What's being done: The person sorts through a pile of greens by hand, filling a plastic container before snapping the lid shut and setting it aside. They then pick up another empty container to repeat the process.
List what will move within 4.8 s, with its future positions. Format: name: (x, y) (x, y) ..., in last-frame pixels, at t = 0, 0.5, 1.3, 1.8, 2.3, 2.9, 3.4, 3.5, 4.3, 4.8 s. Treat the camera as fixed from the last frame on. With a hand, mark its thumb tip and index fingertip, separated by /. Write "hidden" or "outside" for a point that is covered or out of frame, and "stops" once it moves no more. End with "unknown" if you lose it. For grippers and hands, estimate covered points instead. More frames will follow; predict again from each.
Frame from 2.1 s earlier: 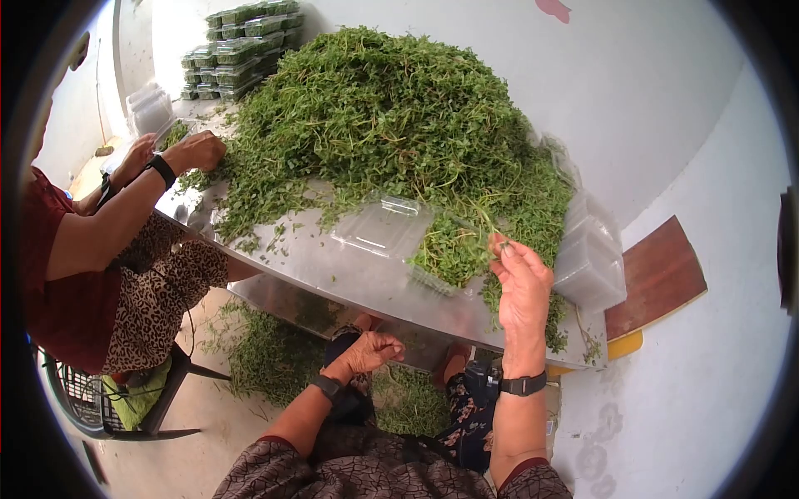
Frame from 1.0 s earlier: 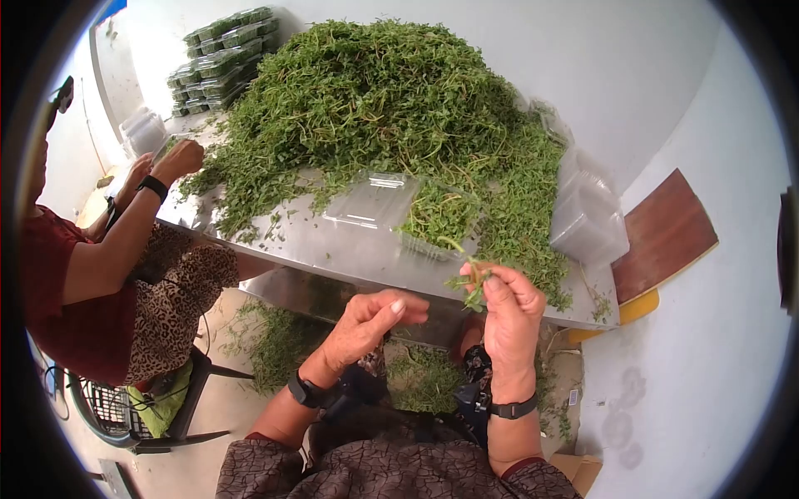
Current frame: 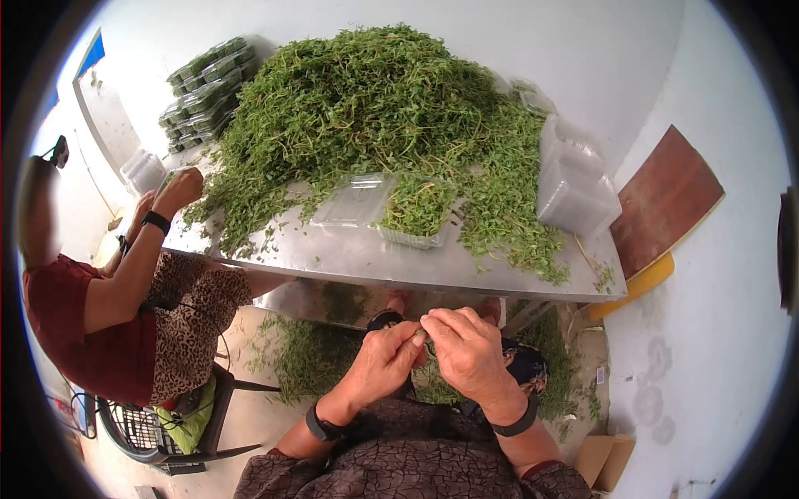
clear plastic clamshell container with greens: (390, 207) (390, 207) (390, 207) (390, 207) (390, 207) (392, 209) (376, 217) (378, 218) (415, 229) (419, 216)
leafy green sprig: (426, 337) (433, 342) (440, 321) hidden hidden hidden hidden hidden hidden hidden
left hand: (420, 335)/(423, 341) (428, 348)/(426, 348) (433, 317)/(451, 319) (408, 180)/(400, 160) (327, 229)/(326, 218) (311, 235)/(318, 214) (301, 235)/(314, 224) (317, 242)/(332, 231) (350, 277)/(320, 241) (357, 185)/(381, 181)
right hand: (439, 336)/(429, 319) (444, 347)/(447, 344) (449, 321)/(445, 316) (464, 313)/(460, 309) (465, 313)/(458, 312) (450, 329)/(446, 325) (455, 317)/(459, 293) (450, 312)/(460, 279) (444, 271)/(450, 256) (456, 230)/(454, 232)

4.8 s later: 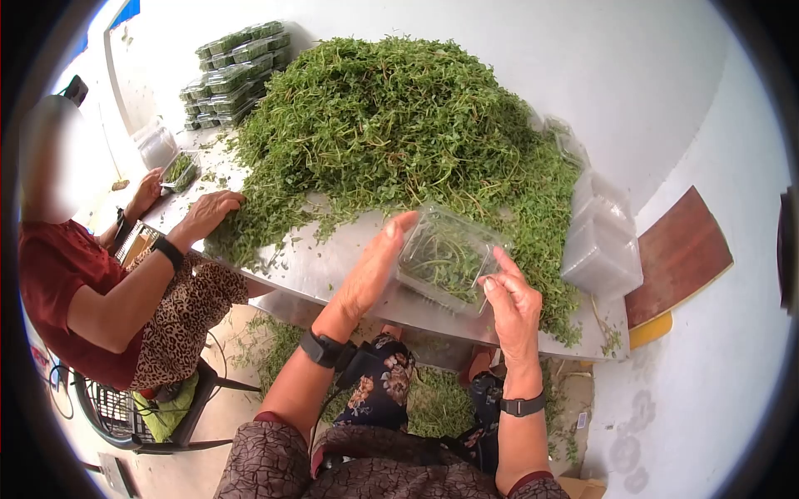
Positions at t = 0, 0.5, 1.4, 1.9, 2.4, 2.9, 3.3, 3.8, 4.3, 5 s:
clear plastic clamshell container with greens: (446, 258) (451, 271) (447, 294) (443, 295) (445, 299) (443, 307) (442, 310) stops
left hand: (392, 221)/(413, 214) (432, 253)/(424, 219) (420, 296)/(414, 283) (406, 277)/(409, 257) (394, 266)/(401, 252) (398, 295)/(399, 274) (393, 302)/(393, 284) (392, 304)/(391, 289) (397, 308)/(390, 298) (396, 304)/(389, 296)
right hand: (485, 284)/(481, 283) (485, 305)/(488, 277) (475, 314)/(487, 264) (477, 317)/(468, 287) (496, 302)/(502, 284) (493, 320)/(500, 311) (490, 325)/(499, 315) (491, 326)/(500, 315) (492, 328)/(500, 321) (491, 327)/(501, 325)

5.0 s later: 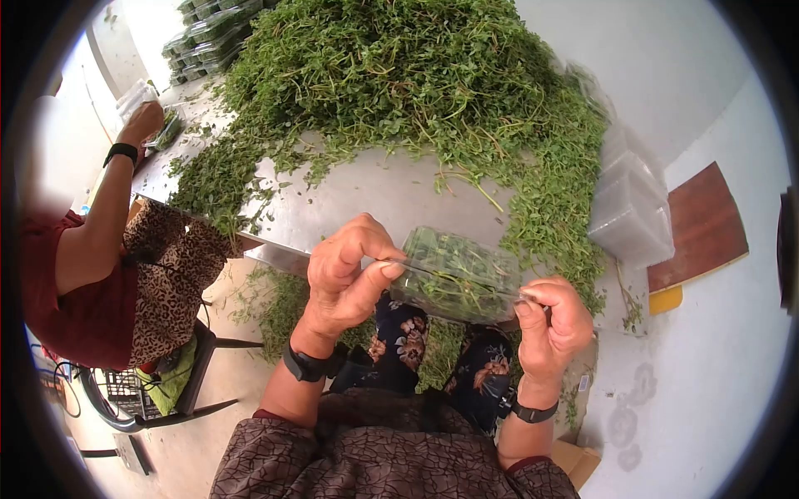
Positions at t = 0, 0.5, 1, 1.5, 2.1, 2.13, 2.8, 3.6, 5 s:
left hand: (400, 265)/(391, 255) (395, 276)/(396, 258) (393, 274)/(391, 264) (395, 275)/(389, 264) (394, 276)/(387, 260) (394, 276)/(387, 260) (378, 276)/(391, 265) (372, 277)/(400, 270) (387, 268)/(390, 253)
right hand: (515, 296)/(527, 294) (520, 303)/(528, 294) (529, 303)/(532, 291) (523, 309)/(529, 297) (525, 309)/(533, 300) (526, 308)/(533, 300) (528, 306)/(534, 297) (532, 304)/(530, 295) (534, 295)/(536, 284)

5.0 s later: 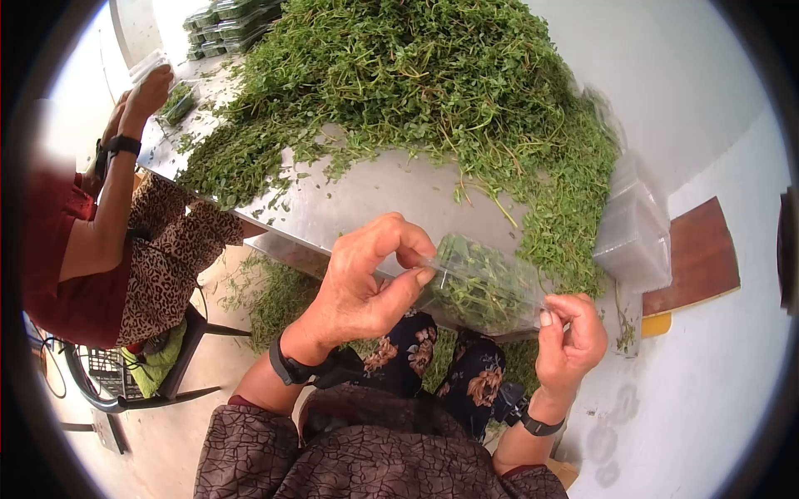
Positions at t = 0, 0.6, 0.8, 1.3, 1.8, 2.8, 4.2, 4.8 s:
clear plastic clamshell container with greens: (483, 286) (482, 285) (482, 285) (495, 252) (468, 257) (475, 250) stops
left hand: (415, 274)/(423, 259) (413, 266)/(425, 258) (422, 265)/(426, 256) (421, 250)/(416, 210) (407, 247)/(406, 204) (416, 250)/(423, 211) (422, 275)/(423, 219) (425, 276)/(424, 220)
right hand: (546, 311)/(552, 300) (545, 311)/(551, 308) (546, 312)/(550, 309) (556, 274)/(554, 269) (563, 288)/(551, 265) (513, 279)/(527, 235) (509, 285)/(527, 241) (511, 284)/(523, 241)

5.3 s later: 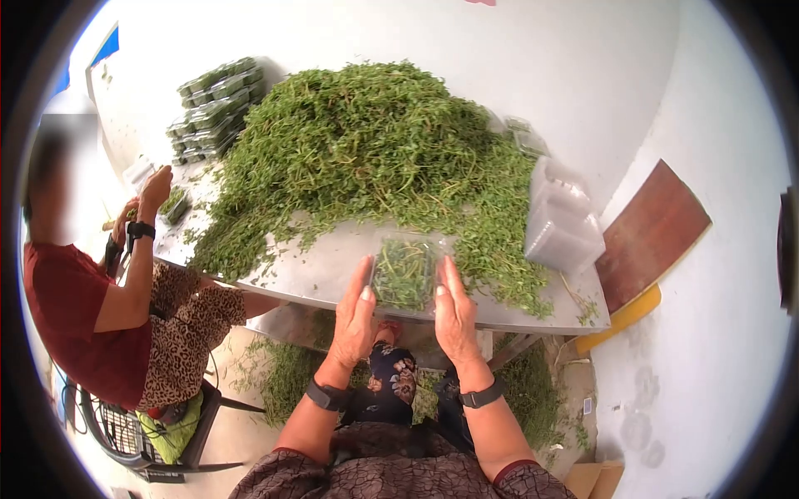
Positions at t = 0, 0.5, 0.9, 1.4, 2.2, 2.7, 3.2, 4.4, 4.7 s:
clear plastic clamshell container with greens: (406, 273) (404, 272) (402, 274) (403, 274) (383, 270) (301, 239) (255, 220) stops
left hand: (367, 291)/(368, 258) (362, 289)/(364, 261) (359, 290)/(358, 262) (367, 290)/(364, 261) (382, 308)/(344, 258) (300, 264)/(275, 234) (246, 242)/(219, 227) (349, 260)/(343, 253) (349, 260)/(342, 254)
right hand: (442, 287)/(452, 256) (437, 288)/(451, 257) (431, 291)/(445, 259) (437, 289)/(445, 259) (432, 290)/(431, 265) (424, 294)/(426, 267) (421, 296)/(424, 269) (566, 239)/(569, 228) (568, 236)/(566, 231)

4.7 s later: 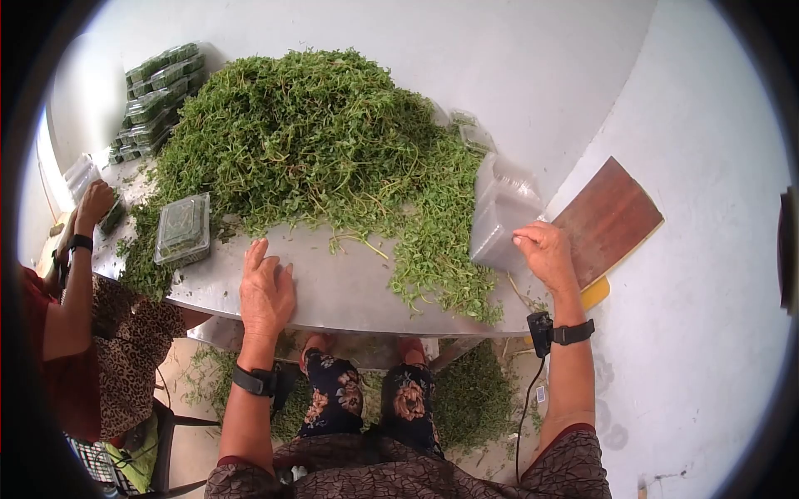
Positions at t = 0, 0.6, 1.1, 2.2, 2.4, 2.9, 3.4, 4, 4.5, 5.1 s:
empty clear plastic clamshell container: (511, 210) (510, 208) (510, 208) (510, 204) (515, 196) (533, 168) (541, 153) (438, 209) (359, 217) (279, 229)
left hand: (283, 271)/(276, 263) (284, 270)/(278, 268) (283, 271)/(278, 267) (284, 270)/(278, 271) (283, 271)/(278, 270) (283, 272)/(277, 271) (286, 272)/(277, 269) (294, 274)/(280, 259) (315, 290)/(274, 232) (316, 297)/(254, 230)
right hand: (518, 239)/(517, 234) (524, 232)/(521, 228) (525, 240)/(530, 238) (536, 211)/(536, 208) (544, 190)/(547, 190) (572, 148)/(572, 150) (615, 161)/(601, 160) (526, 217)/(510, 219) (413, 211)/(403, 212) (255, 244)/(254, 235)

